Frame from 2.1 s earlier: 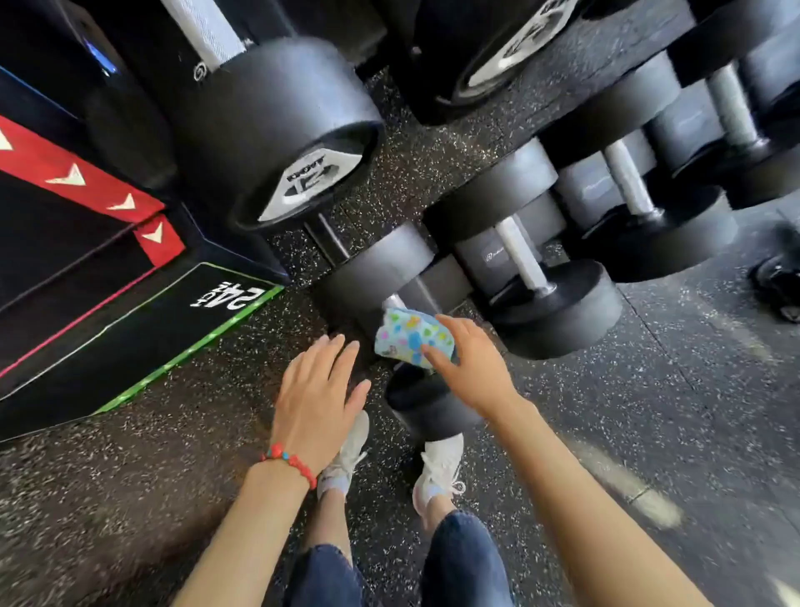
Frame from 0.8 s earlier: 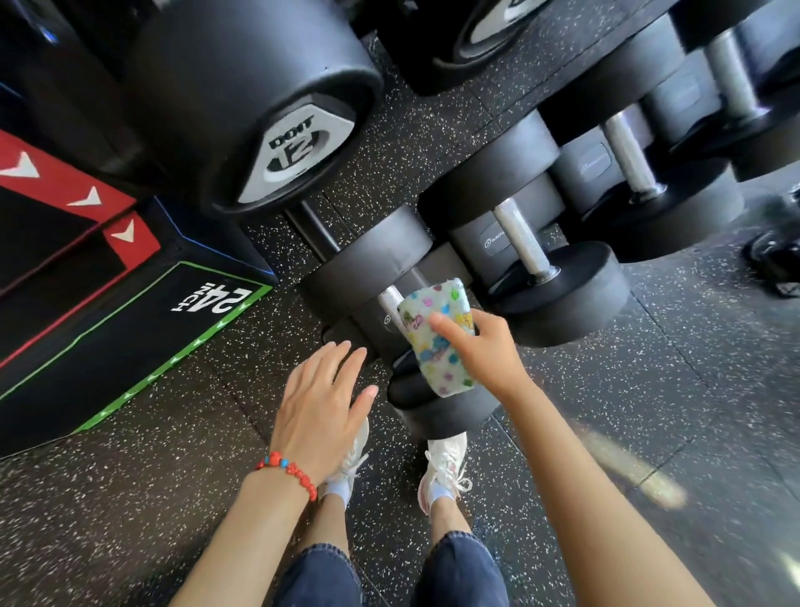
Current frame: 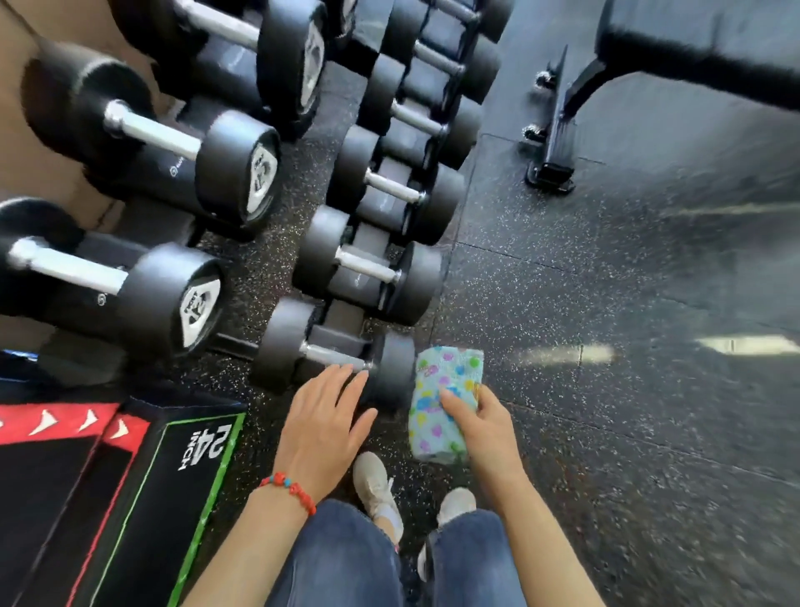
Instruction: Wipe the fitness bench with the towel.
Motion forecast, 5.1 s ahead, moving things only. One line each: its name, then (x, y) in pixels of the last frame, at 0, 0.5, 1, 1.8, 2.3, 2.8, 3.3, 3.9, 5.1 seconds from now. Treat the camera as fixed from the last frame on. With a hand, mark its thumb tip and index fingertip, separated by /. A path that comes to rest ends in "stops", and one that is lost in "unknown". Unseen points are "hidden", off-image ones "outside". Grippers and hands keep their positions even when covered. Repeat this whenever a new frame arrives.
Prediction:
light blue towel with colorful spots: (445, 404) (681, 574) outside outside outside outside outside outside outside
left hand: (371, 392)/(357, 378) (618, 512)/(564, 474) outside outside outside outside outside outside outside
right hand: (437, 395)/(442, 390) (688, 553)/(724, 522) outside outside outside outside outside outside outside

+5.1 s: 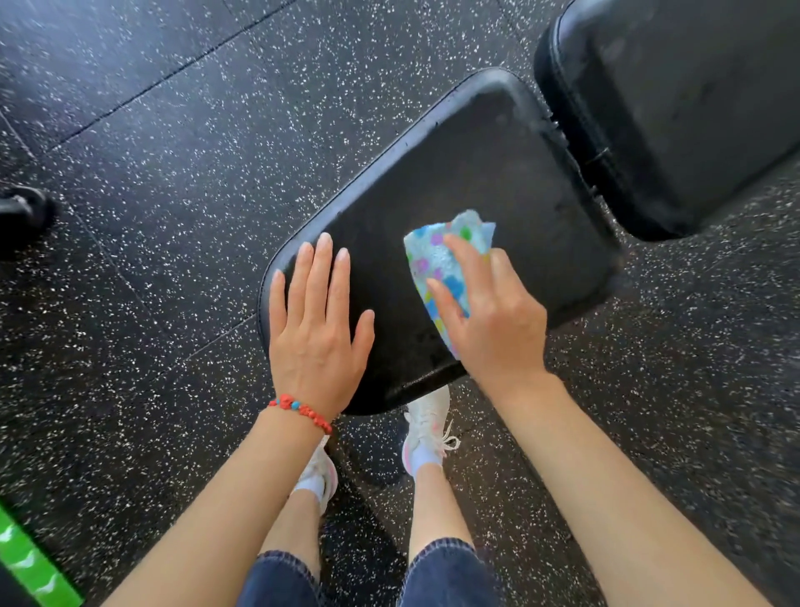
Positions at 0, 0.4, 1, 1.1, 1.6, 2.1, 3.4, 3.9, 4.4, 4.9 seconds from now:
light blue towel with colorful spots: (449, 275) (457, 307) (565, 276) (561, 253) (581, 204) (727, 170) (652, 62) (629, 2) outside (750, 16)
left hand: (357, 299)/(331, 249) (354, 302)/(332, 250) (385, 285)/(371, 232) (389, 279)/(374, 225) (437, 252)/(420, 194) (552, 179)/(533, 124) (538, 180)/(521, 130) (565, 158)/(547, 105) (649, 82)/(622, 28) (654, 72)/(629, 19)
right hand: (433, 275)/(447, 243) (440, 301)/(462, 271) (552, 263)/(582, 234) (553, 234)/(580, 204) (567, 189)/(596, 156) (734, 153)/(770, 132) (644, 38)/(662, 16) outside outside outside

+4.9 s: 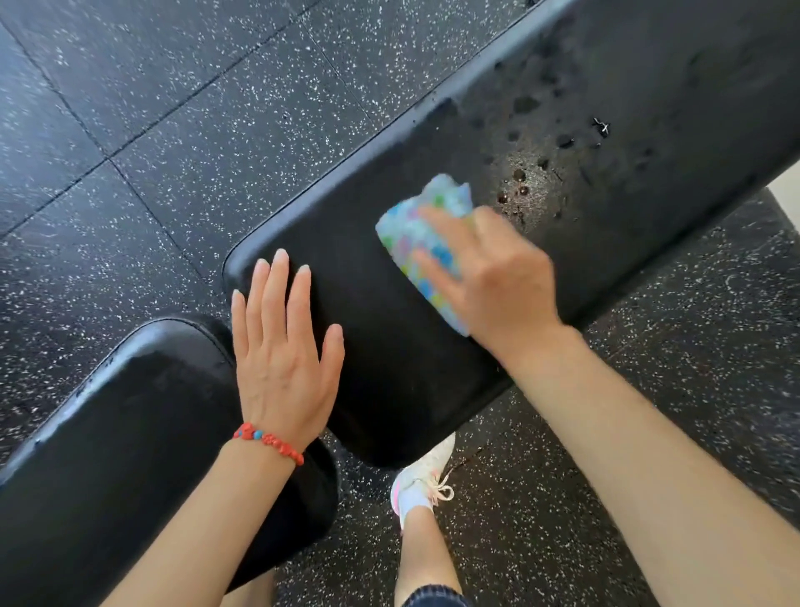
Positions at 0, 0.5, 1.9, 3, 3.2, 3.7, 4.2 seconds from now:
light blue towel with colorful spots: (429, 248) (434, 342) (476, 167) (493, 93) outside outside outside
left hand: (326, 316)/(294, 263) (346, 301)/(327, 246) (416, 280)/(388, 228) (458, 192)/(429, 134) (507, 136)/(479, 78) (515, 137)/(490, 78) (576, 124)/(558, 62)
right hand: (433, 234)/(446, 200) (424, 342)/(432, 308) (478, 153)/(482, 139) (491, 83)/(492, 65) outside outside outside

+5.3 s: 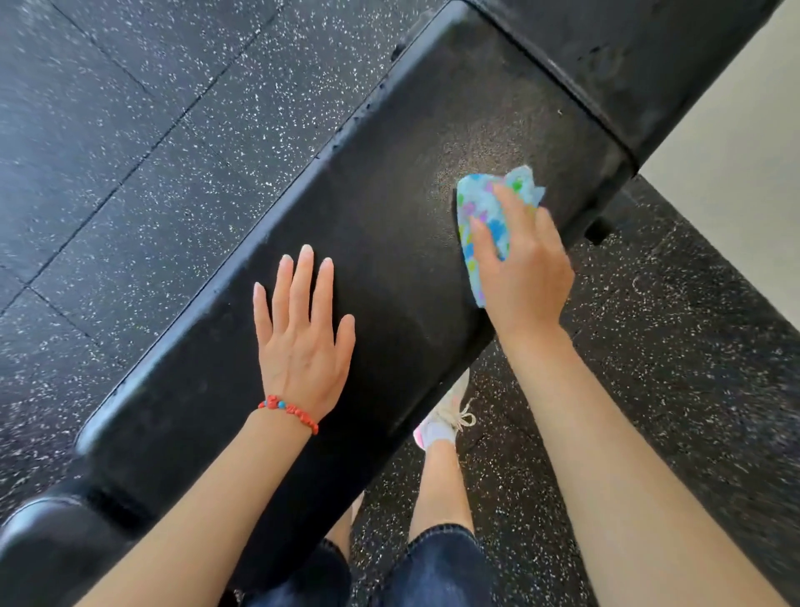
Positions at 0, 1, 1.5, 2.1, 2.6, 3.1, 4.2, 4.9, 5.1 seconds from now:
light blue towel with colorful spots: (494, 229) (577, 210) (640, 118) (607, 10) outside outside outside outside outside
left hand: (344, 311)/(323, 261) (454, 222)/(440, 172) (494, 181)/(474, 133) (501, 115)/(476, 70) (499, 116)/(476, 68) (509, 57)/(467, 17) (563, 68)/(517, 24) (616, 16)/outside outside
right hand: (484, 217)/(499, 187) (565, 194)/(580, 176) (627, 104)/(637, 80) outside outside outside outside outside outside

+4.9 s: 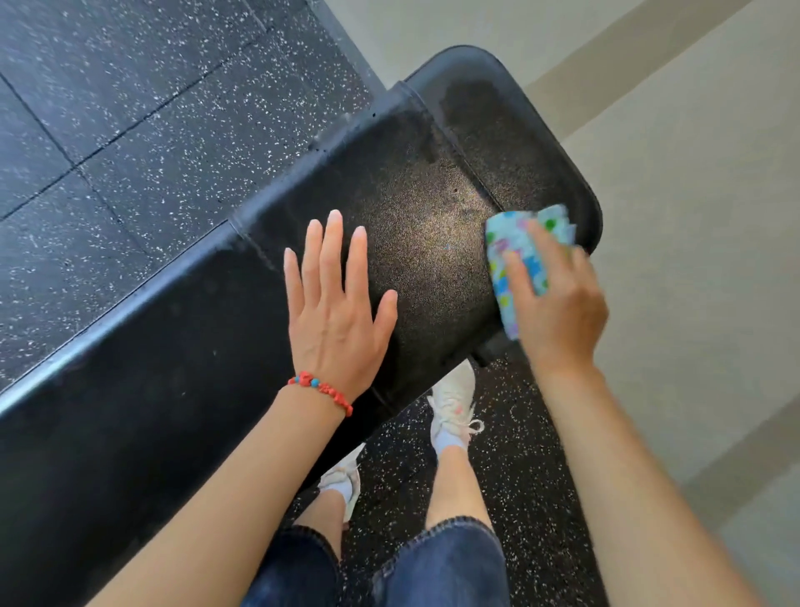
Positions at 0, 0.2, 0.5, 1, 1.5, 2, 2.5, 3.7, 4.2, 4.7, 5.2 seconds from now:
light blue towel with colorful spots: (525, 263) (558, 219) (519, 166) (472, 102) (554, 238) outside hidden hidden hidden hidden hidden
left hand: (384, 282)/(351, 229) (410, 239)/(373, 190) (417, 235)/(373, 188) (417, 235)/(373, 186) (442, 268)/(394, 220) (686, 375)/(563, 278) unknown
right hand: (511, 252)/(523, 225) (541, 203)/(554, 176) (499, 157)/(504, 131) (452, 98)/(455, 68) (538, 223)/(535, 198) outside unknown

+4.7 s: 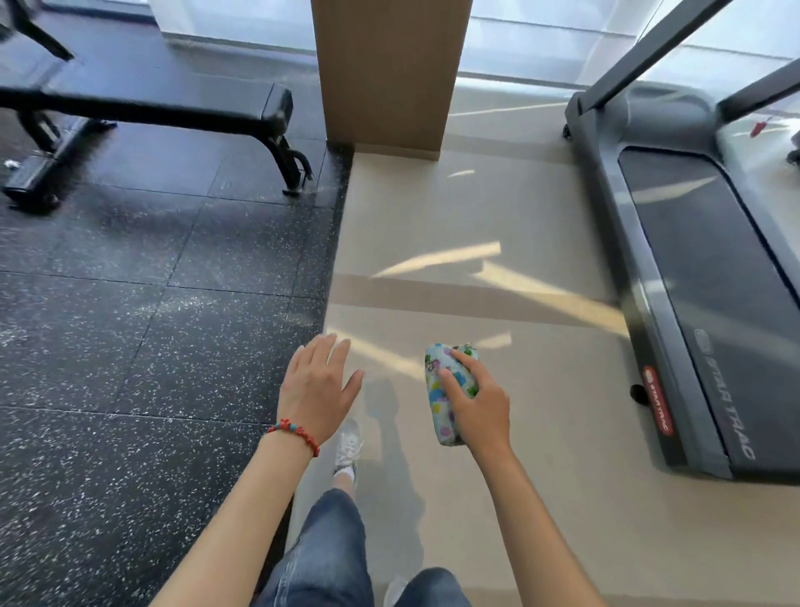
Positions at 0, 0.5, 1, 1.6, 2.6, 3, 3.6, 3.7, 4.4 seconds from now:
light blue towel with colorful spots: (449, 390) (383, 195) (348, 89) (272, 41) (271, 67) (273, 100) (270, 103) (267, 98) (251, 89)
left hand: (358, 371)/(340, 357) (305, 187)/(289, 181) (284, 87)/(271, 96) (217, 30)/(209, 42) (240, 63)/(238, 69) (249, 105)/(247, 101) (249, 105)/(248, 100) (247, 104)/(245, 99) (220, 104)/(213, 98)
right hand: (443, 367)/(448, 348) (378, 176)/(383, 168) (341, 75)/(342, 70) (265, 30)/(268, 29) (266, 61)/(273, 66) (268, 97)/(275, 96) (265, 103)/(270, 100) (263, 97)/(268, 95) (247, 89)/(250, 86)

